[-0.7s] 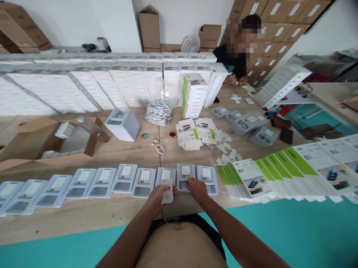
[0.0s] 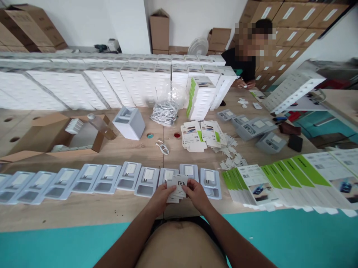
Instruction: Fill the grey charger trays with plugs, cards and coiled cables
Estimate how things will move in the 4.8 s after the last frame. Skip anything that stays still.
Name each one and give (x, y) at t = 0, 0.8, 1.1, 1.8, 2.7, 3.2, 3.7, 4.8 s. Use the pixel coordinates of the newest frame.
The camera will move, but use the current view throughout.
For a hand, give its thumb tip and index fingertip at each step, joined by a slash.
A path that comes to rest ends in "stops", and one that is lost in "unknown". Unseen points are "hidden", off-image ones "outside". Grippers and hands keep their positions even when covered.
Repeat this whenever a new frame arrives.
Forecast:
stack of small white cards: (172, 194) (173, 187) (173, 188) (147, 195) (160, 200) (148, 200) (116, 211) hidden
small white printed card: (180, 185) (183, 195) (181, 197) (170, 190) hidden hidden (171, 191) (171, 191)
small white printed card: hidden hidden hidden hidden (168, 190) (157, 206) (143, 191) (112, 195)
left hand: (179, 186)/(180, 186) (180, 188)/(180, 187) (181, 191)/(179, 193) (150, 191)/(154, 189) (164, 188)/(167, 188) (154, 199)/(154, 201) (118, 207)/(124, 205) (81, 206)/(89, 208)
right hand: (182, 186)/(182, 185) (189, 193)/(183, 194) (185, 190)/(183, 193) (171, 188)/(170, 189) (175, 189)/(169, 190) (158, 200)/(159, 203) (148, 192)/(148, 192) (97, 203)/(93, 201)

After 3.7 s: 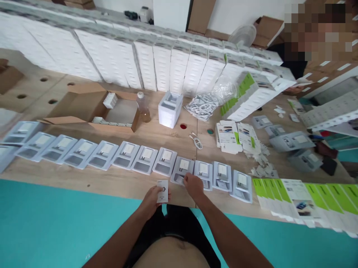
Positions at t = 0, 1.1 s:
small white printed card: (182, 179) (173, 179)
left hand: (164, 189)/(169, 188) (147, 183)/(149, 186)
right hand: (185, 180)/(186, 180) (157, 183)/(152, 179)

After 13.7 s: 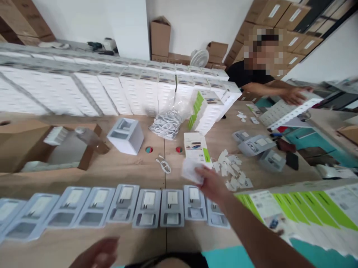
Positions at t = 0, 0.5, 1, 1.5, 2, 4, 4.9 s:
stack of small white cards: (193, 171) (114, 262) outside (66, 258) (7, 264) outside outside
small white printed card: hidden hidden hidden hidden (30, 257) (32, 252) (76, 228)
left hand: (123, 226)/(125, 218) (121, 252)/(127, 243) outside (66, 259)/(86, 243) (11, 249)/(37, 249) outside outside/(4, 239)
right hand: (196, 168)/(194, 165) (134, 265)/(138, 226) outside (72, 256)/(87, 230) outside (20, 264)/(28, 267) (75, 223)/(78, 225)

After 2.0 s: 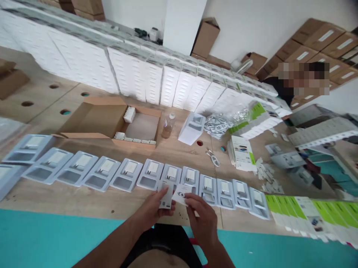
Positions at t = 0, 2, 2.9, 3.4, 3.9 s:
stack of small white cards: (165, 196) (146, 184) (139, 183) (145, 179) (153, 176)
small white printed card: (182, 194) (169, 190) (171, 187) hidden hidden
left hand: (169, 187)/(175, 192) (150, 197)/(147, 195) (143, 183)/(144, 181) unknown
right hand: (188, 204)/(185, 201) (169, 198)/(167, 203) (172, 184)/(171, 186) (165, 185)/(165, 186) (161, 199)/(162, 197)

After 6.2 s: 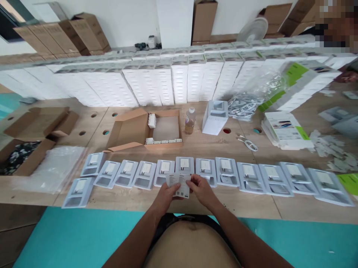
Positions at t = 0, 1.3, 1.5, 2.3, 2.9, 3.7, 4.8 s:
stack of small white cards: (178, 185) (138, 185) (132, 184) (140, 177) (139, 175) (134, 178) (135, 188)
small white printed card: hidden (147, 199) (147, 192) (151, 190) (160, 180) (165, 179) (165, 179)
left hand: (182, 184)/(183, 181) (142, 190)/(143, 191) (138, 183)/(141, 187) (146, 186)/(146, 184) (145, 179)/(144, 181) (136, 175)/(141, 176) (142, 200)/(143, 195)
right hand: (186, 182)/(186, 184) (147, 196)/(148, 196) (148, 192)/(147, 190) (150, 186)/(151, 188) (160, 180)/(160, 182) (162, 175)/(164, 179) (146, 197)/(148, 200)

